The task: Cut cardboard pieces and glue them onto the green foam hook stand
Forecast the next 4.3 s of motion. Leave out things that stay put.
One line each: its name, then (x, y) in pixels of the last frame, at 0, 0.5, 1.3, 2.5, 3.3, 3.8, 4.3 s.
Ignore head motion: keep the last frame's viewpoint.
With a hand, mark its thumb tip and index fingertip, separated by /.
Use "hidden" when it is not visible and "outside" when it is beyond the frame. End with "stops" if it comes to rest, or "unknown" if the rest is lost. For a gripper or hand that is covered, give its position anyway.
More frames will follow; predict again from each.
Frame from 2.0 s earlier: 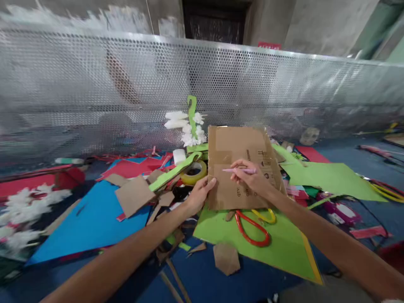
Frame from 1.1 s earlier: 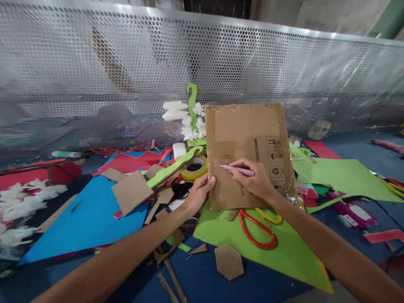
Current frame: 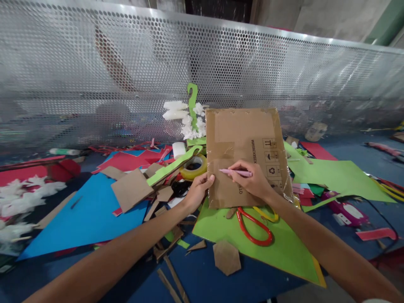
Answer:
pink pen: (236, 172) (235, 170) (236, 183) (236, 180) (238, 185) (237, 201) (237, 202)
right hand: (230, 173)/(228, 173) (231, 171)/(229, 169) (231, 183)/(231, 186) (230, 180)/(229, 181) (231, 186)/(232, 188) (233, 205)/(231, 207) (233, 205)/(232, 208)

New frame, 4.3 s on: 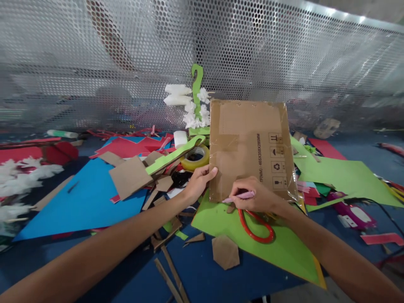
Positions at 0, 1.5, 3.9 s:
large printed cardboard sheet: (251, 151) (199, 121) (106, 148)
pink pen: (239, 197) (219, 194) (219, 194)
scissors with red and yellow handles: (254, 221) (254, 221) (247, 196)
left hand: (220, 169)/(218, 175) (207, 161)/(201, 163) (165, 154)/(171, 155)
right hand: (234, 200)/(233, 202) (239, 148)/(226, 153) (239, 205)/(236, 198)

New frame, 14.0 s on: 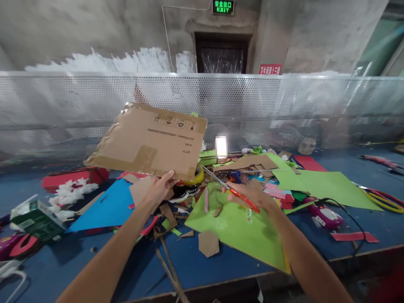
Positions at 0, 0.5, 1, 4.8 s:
large printed cardboard sheet: (153, 143) (167, 142) (171, 140) (157, 136)
scissors with red and yellow handles: (235, 192) (236, 193) (235, 196) (222, 189)
left hand: (176, 171)/(172, 171) (184, 177)/(184, 175) (185, 178)/(185, 178) (183, 178)/(172, 189)
right hand: (224, 198)/(225, 197) (227, 199)/(228, 202) (223, 201)/(226, 201) (207, 193)/(216, 193)

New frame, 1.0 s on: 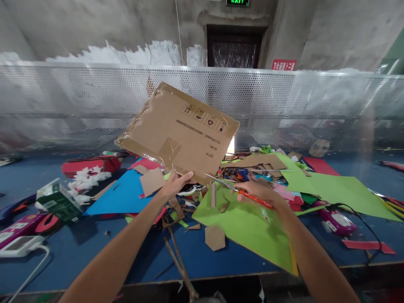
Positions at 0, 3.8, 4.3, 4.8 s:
large printed cardboard sheet: (182, 134) (169, 129) (173, 134) (176, 132)
scissors with red and yellow handles: (244, 194) (230, 186) stops
left hand: (195, 172)/(194, 172) (192, 172)/(181, 182) (192, 172)/(177, 184) (195, 174)/(189, 181)
right hand: (232, 198)/(233, 198) (215, 188)/(223, 189) stops

